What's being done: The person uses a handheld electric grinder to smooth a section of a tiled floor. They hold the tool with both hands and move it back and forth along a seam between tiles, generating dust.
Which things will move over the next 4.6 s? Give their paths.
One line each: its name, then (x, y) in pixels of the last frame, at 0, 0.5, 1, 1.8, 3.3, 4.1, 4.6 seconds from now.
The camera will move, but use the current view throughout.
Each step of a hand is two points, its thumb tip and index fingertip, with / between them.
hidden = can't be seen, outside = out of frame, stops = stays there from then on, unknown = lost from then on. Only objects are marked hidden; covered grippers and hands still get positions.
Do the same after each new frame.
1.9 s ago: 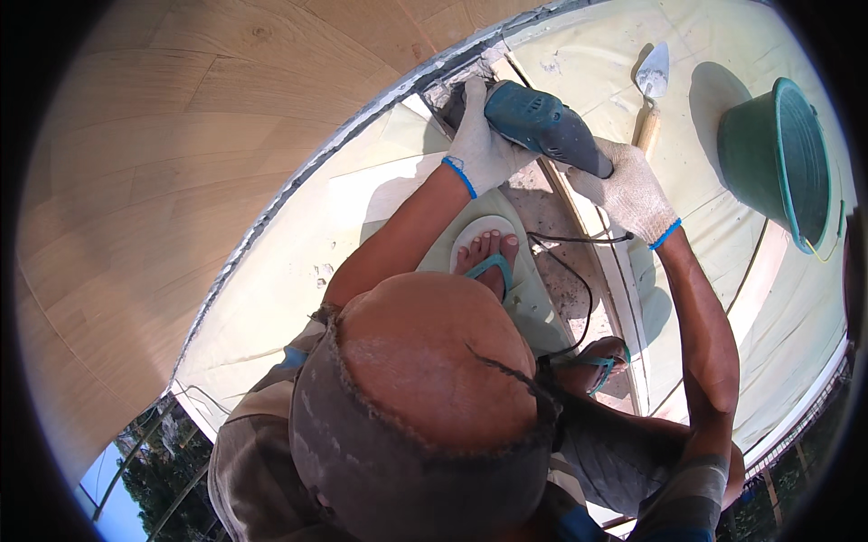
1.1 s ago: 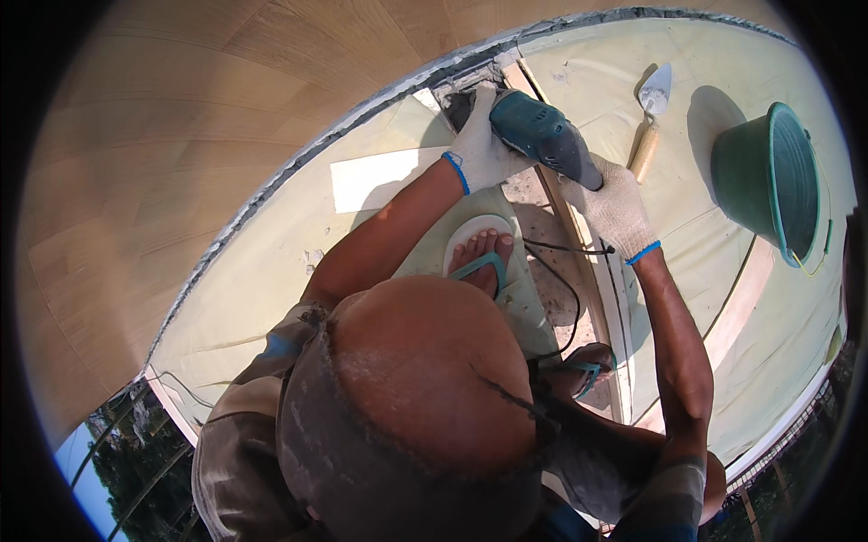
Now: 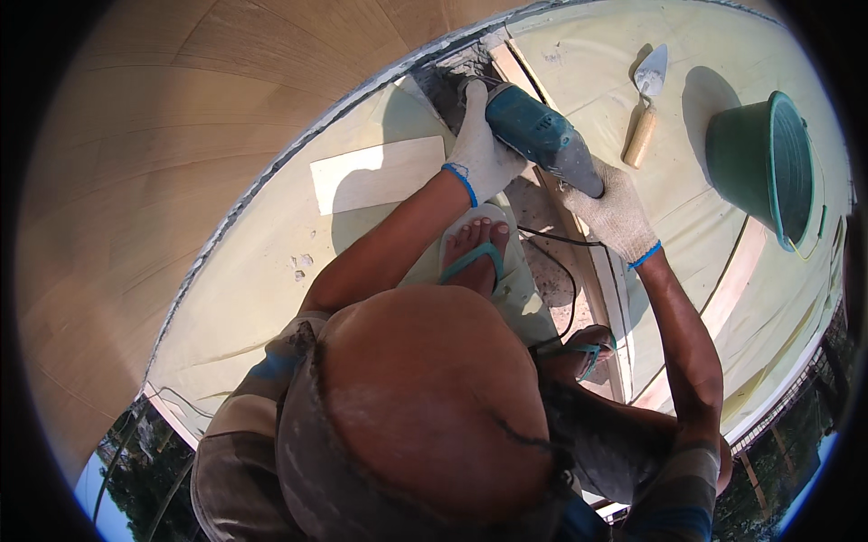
teal corded power tool: (533, 129) (529, 118) (530, 110) (531, 113) (526, 125) (519, 122) (516, 133)
left hand: (471, 78)/(517, 90) (470, 69)/(529, 93) (469, 65)/(533, 83) (470, 69)/(535, 86) (472, 81)/(531, 102) (442, 83)/(506, 89) (435, 97)/(490, 91)
right hand: (565, 187)/(566, 159) (558, 171)/(564, 154) (563, 161)/(567, 144) (564, 162)/(567, 145) (554, 185)/(559, 167) (556, 184)/(556, 158) (548, 193)/(551, 155)

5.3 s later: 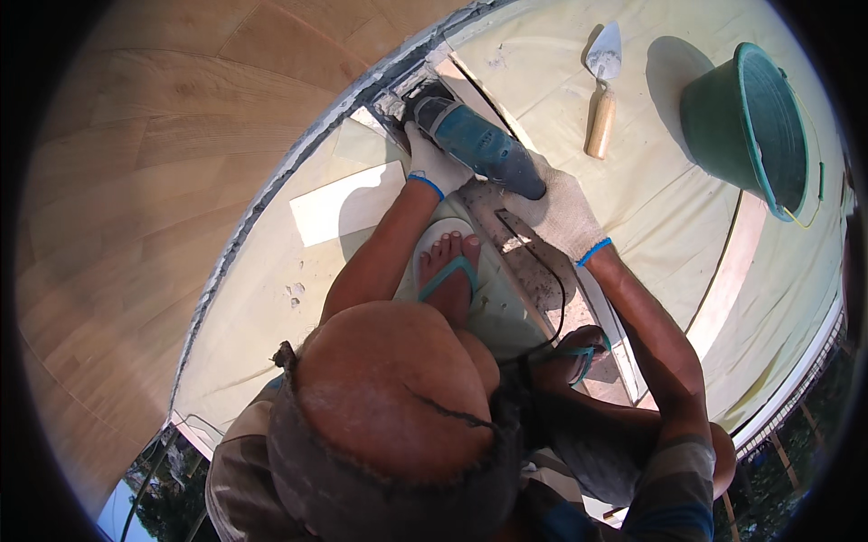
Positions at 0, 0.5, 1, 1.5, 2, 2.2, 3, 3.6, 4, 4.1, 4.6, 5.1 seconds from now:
teal corded power tool: (476, 144) (480, 145) (486, 147) (468, 182) (489, 229) (480, 237) (484, 208) (487, 209) (491, 208) (485, 196) (475, 172) (482, 177)
left hand: (407, 121)/(457, 107) (404, 98)/(449, 96) (409, 101)/(455, 100) (390, 134)/(440, 129) (412, 142)/(473, 144) (409, 150)/(467, 151) (419, 141)/(445, 124) (416, 140)/(451, 124) (429, 141)/(457, 131) (430, 137)/(457, 129) (423, 131)/(444, 118) (425, 132)/(441, 121)
right hand: (509, 195)/(512, 159) (509, 196)/(514, 161) (515, 203)/(516, 171) (511, 256)/(512, 207) (526, 308)/(530, 255) (518, 316)/(523, 257) (538, 271)/(527, 209) (543, 274)/(530, 213) (544, 271)/(533, 211) (544, 260)/(533, 200) (534, 222)/(525, 179) (527, 233)/(521, 191)

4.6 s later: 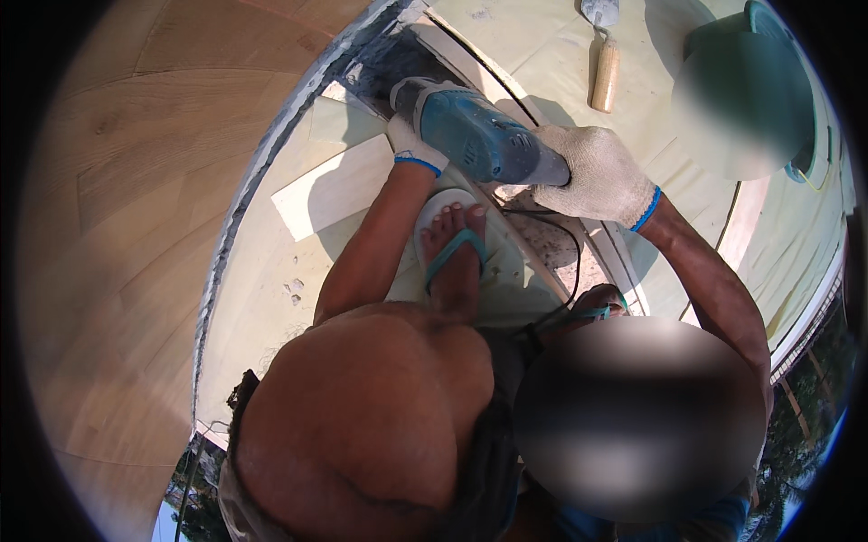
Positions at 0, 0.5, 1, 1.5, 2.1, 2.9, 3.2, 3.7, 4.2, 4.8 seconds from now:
teal corded power tool: (472, 134) (481, 139) (474, 135) (481, 126) (492, 101) (470, 115) (466, 158) (485, 166) (485, 171) (476, 168)
left hand: (407, 95)/(428, 79) (409, 96)/(426, 82) (413, 94)/(435, 74) (411, 91)/(435, 72) (418, 83)/(439, 66) (393, 82)/(447, 68) (381, 104)/(444, 94) (388, 120)/(452, 98) (382, 121)/(450, 100) (378, 120)/(447, 99)
right hand: (546, 187)/(531, 140) (541, 200)/(529, 154) (538, 192)/(531, 151) (538, 183)/(530, 142) (557, 160)/(543, 126) (536, 172)/(530, 140) (536, 232)/(519, 174) (561, 236)/(545, 169) (564, 238)/(545, 163) (546, 238)/(530, 177)

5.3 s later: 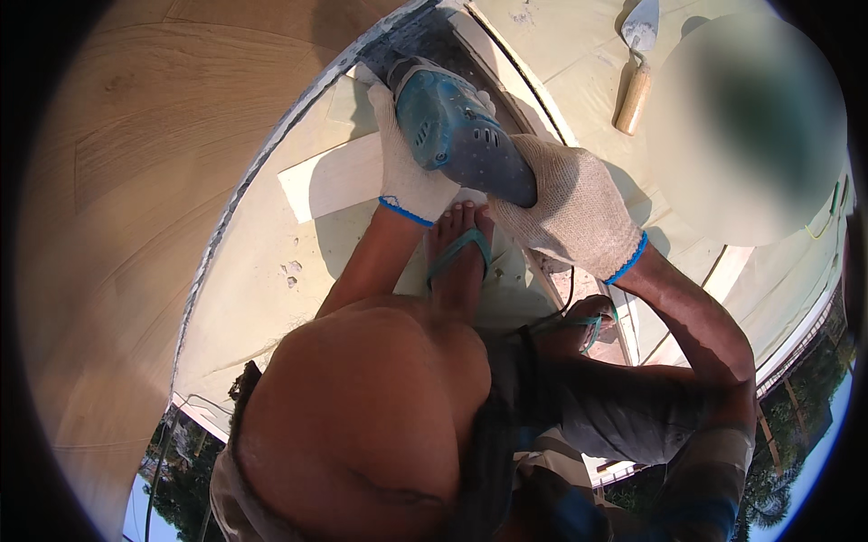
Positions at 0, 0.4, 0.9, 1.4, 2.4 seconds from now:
teal corded power tool: (450, 130) (475, 177) (514, 146) (522, 117) (516, 150)
left hand: (363, 90)/(445, 73) (389, 139)/(473, 122) (425, 106)/(505, 104) (421, 77)/(505, 74) (427, 109)/(507, 110)
right hand: (499, 209)/(504, 168) (532, 261)/(524, 198) (575, 230)/(565, 177) (591, 188)/(584, 164) (576, 231)/(564, 191)

